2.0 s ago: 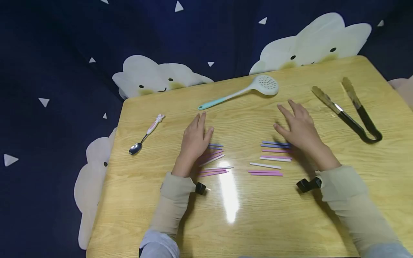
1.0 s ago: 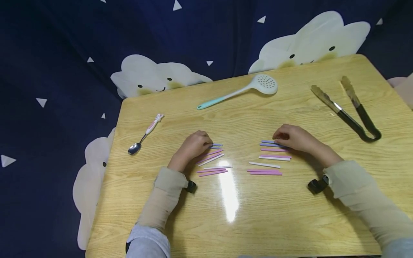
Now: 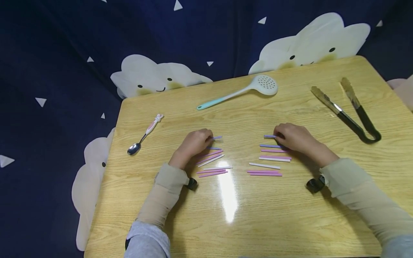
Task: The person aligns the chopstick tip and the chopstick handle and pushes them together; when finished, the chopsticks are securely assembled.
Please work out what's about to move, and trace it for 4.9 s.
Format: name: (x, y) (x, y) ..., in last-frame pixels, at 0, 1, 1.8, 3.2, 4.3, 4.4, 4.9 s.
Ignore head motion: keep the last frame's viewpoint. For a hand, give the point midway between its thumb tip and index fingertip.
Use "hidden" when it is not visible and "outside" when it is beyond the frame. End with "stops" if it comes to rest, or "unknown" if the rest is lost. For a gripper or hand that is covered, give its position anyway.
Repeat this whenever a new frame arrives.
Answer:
blue chopstick tip: (215, 138) (231, 132) (233, 133) (235, 134) (225, 123) stops
blue chopstick handle: (272, 137) (262, 128) (260, 131) (260, 131) (247, 116) (244, 114) (244, 117)
left hand: (214, 139) (231, 133) (233, 134) (236, 135) (224, 126) (222, 123) (225, 122)
right hand: (277, 138) (264, 130) (261, 132) (262, 134) (278, 122) (279, 128) (283, 141)

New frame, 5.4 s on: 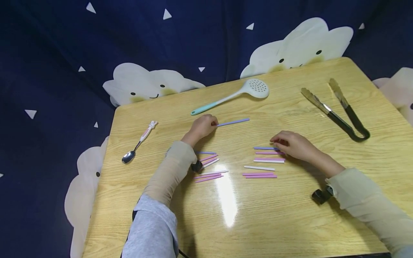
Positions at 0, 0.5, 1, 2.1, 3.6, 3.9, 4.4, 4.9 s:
blue chopstick tip: (219, 125) (218, 125) (211, 126) stops
blue chopstick tip: (206, 153) (206, 153) (206, 152) (207, 144) (216, 136) (221, 137) (223, 136) (224, 137)
blue chopstick handle: (268, 148) (267, 148) (264, 148) (265, 141) (255, 132) (252, 133) stops
left hand: (219, 126) (217, 127) (206, 149) (205, 144) (215, 137) (219, 139) (221, 137) (222, 138)
right hand: (274, 143) (273, 145) (268, 148) (270, 141) (258, 133) (255, 135) (254, 135) (252, 136)

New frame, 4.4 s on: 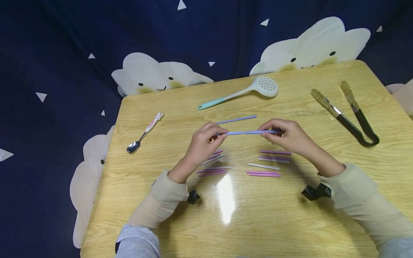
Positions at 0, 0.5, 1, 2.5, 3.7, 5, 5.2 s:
blue chopstick tip: (231, 133) (232, 133) (232, 134) (229, 122) (230, 125) (222, 125) (222, 125)
blue chopstick handle: (260, 132) (260, 132) (259, 133) (254, 116) (245, 123) stops
pink chopstick handle: (276, 152) (276, 152) (276, 152) (276, 152) (271, 152) (270, 145) (269, 144)
left hand: (229, 134) (230, 135) (231, 136) (225, 126) (225, 127) (218, 139) (215, 149)
right hand: (263, 134) (260, 134) (260, 134) (274, 121) (273, 153) (272, 145) (270, 145)

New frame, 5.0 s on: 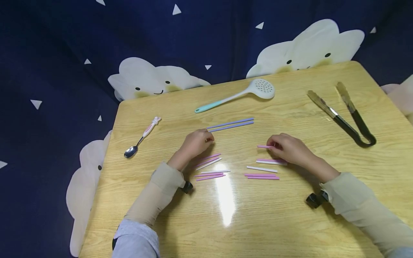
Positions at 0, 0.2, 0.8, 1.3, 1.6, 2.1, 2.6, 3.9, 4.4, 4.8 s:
pink chopstick tip: (210, 157) (210, 157) (212, 156) (210, 145) (211, 136) (218, 133) (229, 135) (233, 135) stops
pink chopstick handle: (268, 147) (267, 147) (266, 145) (265, 142) (265, 136) (264, 132) (260, 132) stops
left hand: (216, 142) (213, 152) (210, 157) (209, 146) (210, 137) (216, 134) (227, 136) (233, 137) stops
right hand: (270, 147) (268, 147) (268, 146) (268, 142) (268, 136) (266, 132) (264, 132) stops

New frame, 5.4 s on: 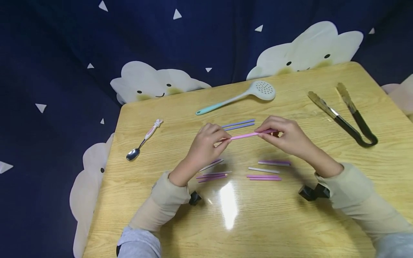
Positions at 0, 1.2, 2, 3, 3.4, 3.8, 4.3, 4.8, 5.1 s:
pink chopstick tip: (234, 138) (227, 135) (227, 135) (221, 134) stops
pink chopstick handle: (259, 133) (246, 130) stops
pink chopstick tip: (214, 162) (214, 162) (214, 162) (215, 160) (213, 162) (213, 165) (212, 147) (217, 138) (224, 137)
pink chopstick handle: (274, 162) (269, 161) (271, 160) (275, 144) (274, 143) (274, 143) (271, 138) (266, 133) (262, 133)
left hand: (232, 140) (224, 137) (225, 135) (216, 162) (211, 165) (211, 167) (212, 148) (217, 138) (225, 137)
right hand: (260, 134) (271, 163) (273, 162) (275, 145) (274, 145) (274, 144) (272, 139) (267, 134) (263, 133)

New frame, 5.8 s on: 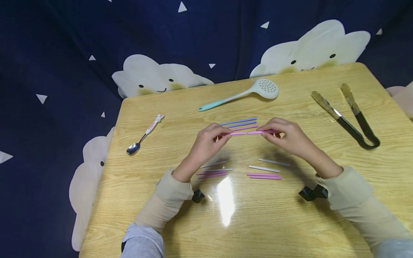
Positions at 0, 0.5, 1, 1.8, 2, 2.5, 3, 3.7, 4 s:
pink chopstick handle: (261, 133) (261, 133) (262, 134) (262, 135) (261, 136) (259, 135) (251, 125) (249, 132) (249, 133)
right hand: (263, 133) (262, 135) (262, 135) (263, 137) (261, 137) (262, 134) (272, 159) (274, 160) (276, 158)

